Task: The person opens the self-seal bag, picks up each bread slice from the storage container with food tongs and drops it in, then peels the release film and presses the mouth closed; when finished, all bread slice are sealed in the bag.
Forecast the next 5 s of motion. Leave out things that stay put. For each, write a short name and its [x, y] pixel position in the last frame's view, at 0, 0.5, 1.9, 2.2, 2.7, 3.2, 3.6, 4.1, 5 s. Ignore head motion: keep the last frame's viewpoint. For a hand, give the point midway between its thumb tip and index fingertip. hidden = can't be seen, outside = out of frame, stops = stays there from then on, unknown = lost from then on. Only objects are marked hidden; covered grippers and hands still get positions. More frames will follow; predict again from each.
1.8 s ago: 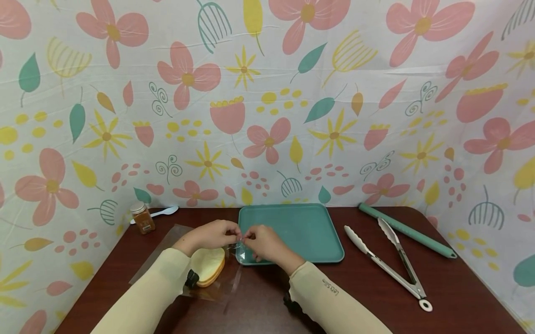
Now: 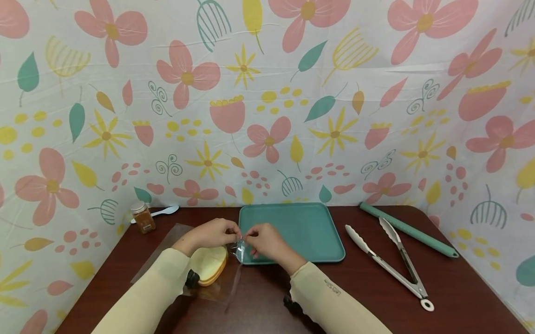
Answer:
thin clear release film strip: hidden hidden [240, 256] [240, 253] [240, 253] [240, 255] [240, 260] [240, 266] [238, 278]
left hand: [248, 238] [249, 240] [245, 235] [244, 231] [246, 231] [245, 229] stops
right hand: [251, 241] [251, 242] [252, 237] [257, 239] [257, 241] [257, 245] [255, 252] [256, 265] [253, 290]

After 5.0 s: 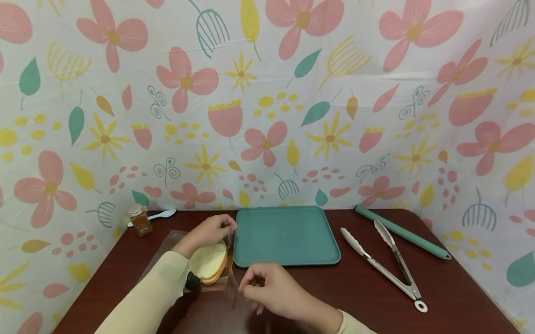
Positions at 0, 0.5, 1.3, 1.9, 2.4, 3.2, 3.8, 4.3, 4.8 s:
thin clear release film strip: [235, 279] [234, 291] [233, 305] [233, 314] [232, 318] [251, 317] [278, 288] [278, 284] hidden
right hand: [249, 291] [253, 308] [253, 326] outside outside [288, 329] [288, 288] [288, 290] [285, 283]

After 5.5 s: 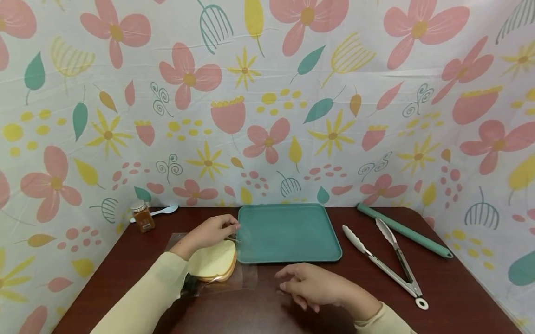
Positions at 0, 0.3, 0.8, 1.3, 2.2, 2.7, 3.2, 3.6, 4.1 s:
clear self-seal bag with bread slices: [210, 261] [210, 260] [210, 260] [211, 260] [207, 258] [228, 225] [240, 234] [237, 240] [232, 255]
left hand: [248, 228] [248, 229] [245, 223] [249, 226] [230, 213] [210, 188] [208, 200] [201, 202] [199, 215]
right hand: [284, 284] [287, 293] [282, 274] [243, 301] [247, 271] [270, 215] [286, 208] [285, 211] [282, 222]

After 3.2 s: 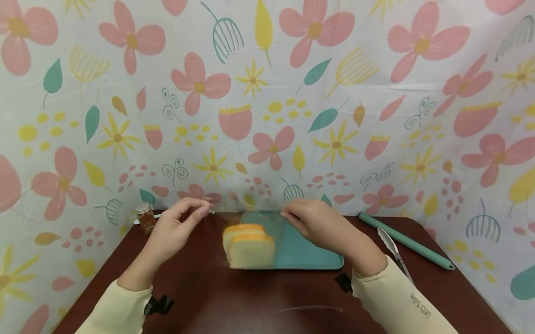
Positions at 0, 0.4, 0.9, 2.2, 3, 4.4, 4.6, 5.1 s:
clear self-seal bag with bread slices: [244, 238] [242, 244] [236, 259] [239, 261] [240, 266] stops
left hand: [214, 204] [207, 205] [204, 218] [206, 225] [204, 230] [212, 226] [211, 227] [210, 236]
right hand: [291, 214] [289, 217] [286, 228] [292, 226] [295, 235] [290, 227] [292, 226] [288, 229]

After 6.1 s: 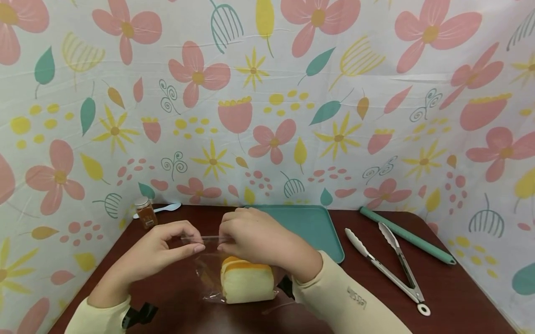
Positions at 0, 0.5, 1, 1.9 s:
clear self-seal bag with bread slices: [240, 270] [239, 270] [238, 271] [195, 273]
left hand: [207, 247] [204, 248] [201, 249] [174, 228]
right hand: [232, 250] [255, 249] [275, 248] [234, 230]

